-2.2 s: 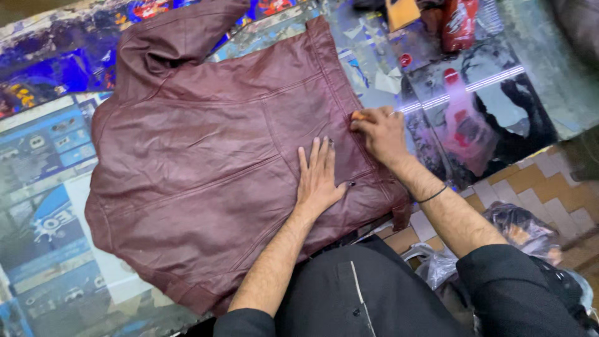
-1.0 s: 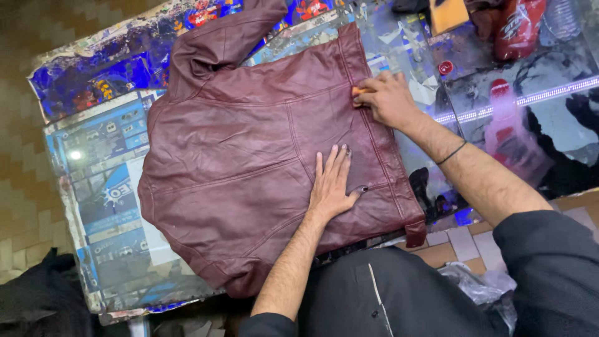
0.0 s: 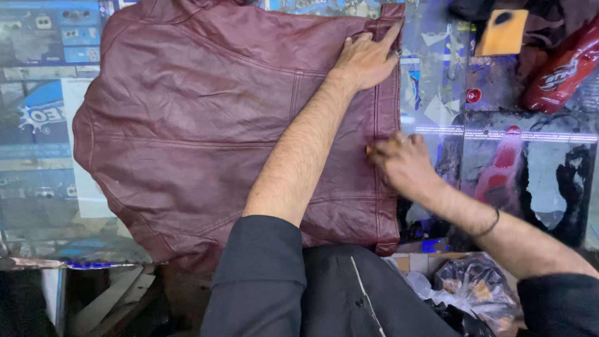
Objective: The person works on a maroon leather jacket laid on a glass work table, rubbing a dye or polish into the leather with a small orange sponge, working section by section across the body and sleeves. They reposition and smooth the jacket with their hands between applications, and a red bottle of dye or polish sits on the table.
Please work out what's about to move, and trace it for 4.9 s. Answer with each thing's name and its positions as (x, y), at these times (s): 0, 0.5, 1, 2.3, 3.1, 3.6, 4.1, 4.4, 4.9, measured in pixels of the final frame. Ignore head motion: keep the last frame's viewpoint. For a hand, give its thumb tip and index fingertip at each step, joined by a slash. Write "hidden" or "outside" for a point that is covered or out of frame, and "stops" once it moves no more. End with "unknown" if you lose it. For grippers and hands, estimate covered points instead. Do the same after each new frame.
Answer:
maroon leather jacket: (234, 129) (234, 129) (234, 129) (243, 134) (242, 143) stops
small dye-stained orange sponge: (370, 151) (371, 169) (491, 194) (508, 178) (370, 104) (390, 79) (397, 94) (362, 125) (358, 105)
left hand: (394, 57)/(394, 22) (391, 56)/(391, 22) (375, 153)/(391, 127) (358, 236)/(372, 225) (330, 132)/(333, 88) (341, 136)/(336, 81) (343, 137)/(338, 82) (324, 132)/(328, 88) (315, 137)/(311, 90)
right hand: (382, 160)/(370, 150) (384, 182)/(373, 174) (478, 206)/(484, 192) (504, 188)/(507, 177) (366, 119)/(368, 106) (375, 88)/(373, 79) (385, 110)/(383, 100) (372, 132)/(370, 124) (358, 115)/(357, 108)

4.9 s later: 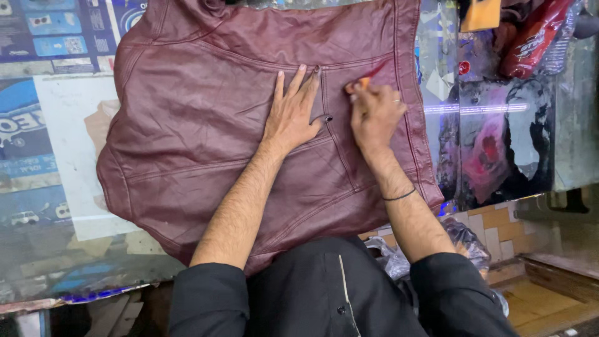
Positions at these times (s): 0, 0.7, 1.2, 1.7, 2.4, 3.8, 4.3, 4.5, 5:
small dye-stained orange sponge: (360, 85) (379, 59) (365, 101) (353, 89) (340, 79) (356, 112) (331, 95) (348, 72) (368, 71)
left hand: (322, 121)/(317, 73) (324, 115)/(318, 69) (316, 113)/(316, 70) (309, 109)/(313, 69) (310, 110)/(313, 66) (304, 113)/(305, 68) (298, 116)/(298, 72) (297, 116)/(296, 73) (294, 116)/(294, 75)
right hand: (361, 95)/(359, 88) (365, 76)/(361, 69) (355, 114)/(353, 109) (349, 101)/(346, 94) (346, 87)/(343, 81) (365, 120)/(353, 115) (342, 103)/(338, 95) (339, 92)/(336, 82) (367, 87)/(362, 80)

